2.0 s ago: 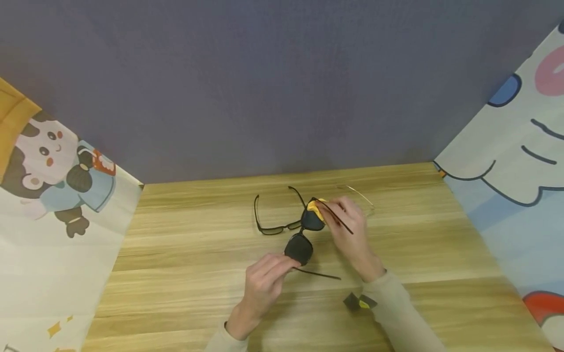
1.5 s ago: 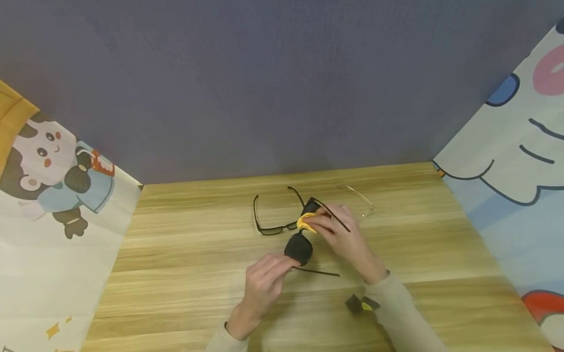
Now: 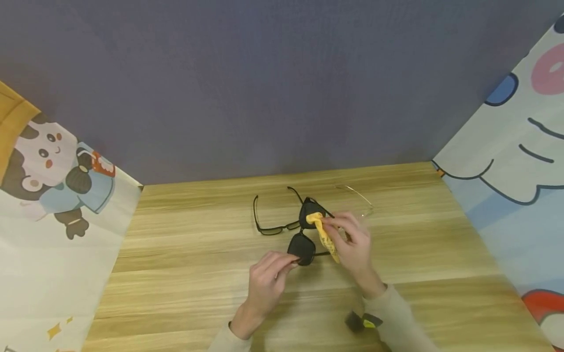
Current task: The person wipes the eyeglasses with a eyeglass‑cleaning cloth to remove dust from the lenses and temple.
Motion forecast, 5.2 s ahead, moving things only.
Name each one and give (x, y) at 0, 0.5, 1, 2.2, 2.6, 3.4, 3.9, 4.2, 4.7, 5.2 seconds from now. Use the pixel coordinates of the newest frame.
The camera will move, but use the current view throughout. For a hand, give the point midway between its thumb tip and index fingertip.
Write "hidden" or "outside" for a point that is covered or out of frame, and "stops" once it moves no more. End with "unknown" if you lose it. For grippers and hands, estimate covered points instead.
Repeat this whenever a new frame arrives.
yellow cleaning cloth: (323, 233) (309, 250) (295, 258) (291, 265) (287, 267) (288, 266) (293, 263) (297, 258) (290, 264) (298, 259)
right hand: (326, 226) (314, 241) (299, 258) (301, 260) (295, 263) (297, 262) (302, 258) (308, 255) (299, 260) (308, 254)

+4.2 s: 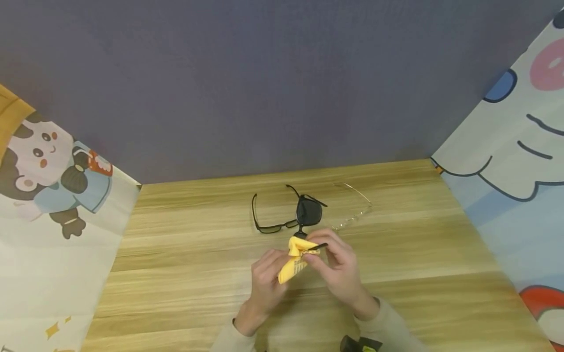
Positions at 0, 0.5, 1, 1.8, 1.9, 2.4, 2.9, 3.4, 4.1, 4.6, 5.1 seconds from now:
black sunglasses with dark lenses: (302, 230) (301, 228) (302, 230) (302, 231) (302, 232) (309, 237) (309, 240) stops
yellow cleaning cloth: (295, 257) (289, 263) (296, 258) (330, 215) (327, 212) (311, 206) (310, 210) (314, 213) stops
left hand: (299, 262) (297, 259) (301, 261) (302, 261) (302, 262) (307, 268) (308, 270) stops
right hand: (306, 253) (297, 259) (307, 253) (339, 214) (336, 211) (319, 205) (319, 208) (326, 213) (318, 211) (324, 212) (327, 211)

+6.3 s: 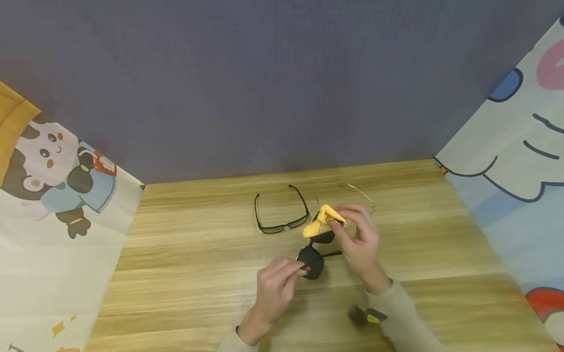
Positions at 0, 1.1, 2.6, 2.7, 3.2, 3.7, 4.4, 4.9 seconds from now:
black sunglasses with dark lenses: (314, 244) (279, 229) (197, 231) (197, 231) (196, 230) stops
yellow cleaning cloth: (322, 220) (337, 238) (337, 245) stops
left hand: (309, 271) (273, 255) (206, 248) (206, 249) (206, 248) (211, 249) (214, 250) (235, 244)
right hand: (335, 220) (350, 237) (347, 245) stops

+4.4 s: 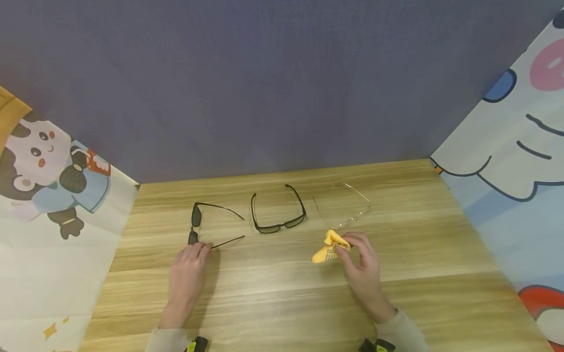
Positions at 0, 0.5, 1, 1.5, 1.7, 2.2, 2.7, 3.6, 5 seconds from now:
yellow cleaning cloth: (331, 246) (331, 248) (331, 249) (331, 249) (331, 249) (332, 248) (331, 249) (328, 246) (287, 244)
black sunglasses with yellow lenses: (283, 225) (283, 225) (283, 225) (283, 225) (283, 225) (283, 225) (287, 225) (298, 214) (294, 215)
left hand: (210, 250) (232, 244) (253, 232) (257, 229) (257, 230) (257, 229) (265, 233) (284, 242) (289, 251)
right hand: (340, 246) (340, 247) (340, 248) (340, 248) (340, 249) (341, 248) (340, 250) (336, 246) (292, 254)

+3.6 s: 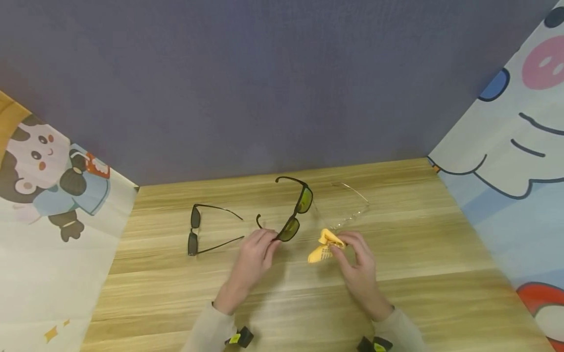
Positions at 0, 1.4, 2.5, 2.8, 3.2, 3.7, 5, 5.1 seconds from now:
yellow cleaning cloth: (326, 245) (285, 244) (294, 239) (288, 245) (303, 235) (295, 240) (305, 232) (306, 230)
left hand: (283, 242) (287, 251) (291, 254) stops
right hand: (335, 246) (290, 253) (295, 248) (291, 254) (302, 238) (295, 249) (307, 233) (310, 231)

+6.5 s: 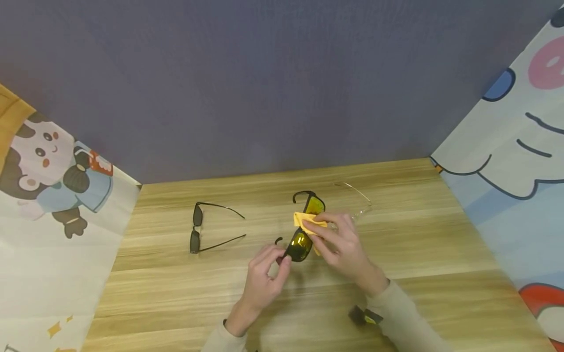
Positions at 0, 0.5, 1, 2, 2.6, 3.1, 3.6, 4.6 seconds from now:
yellow cleaning cloth: (308, 225) (320, 214) (317, 215) (324, 212) (310, 229) (311, 228) (309, 229) (296, 241)
right hand: (311, 231) (320, 215) (318, 219) (326, 210) (313, 232) (312, 232) (313, 232) (296, 236)

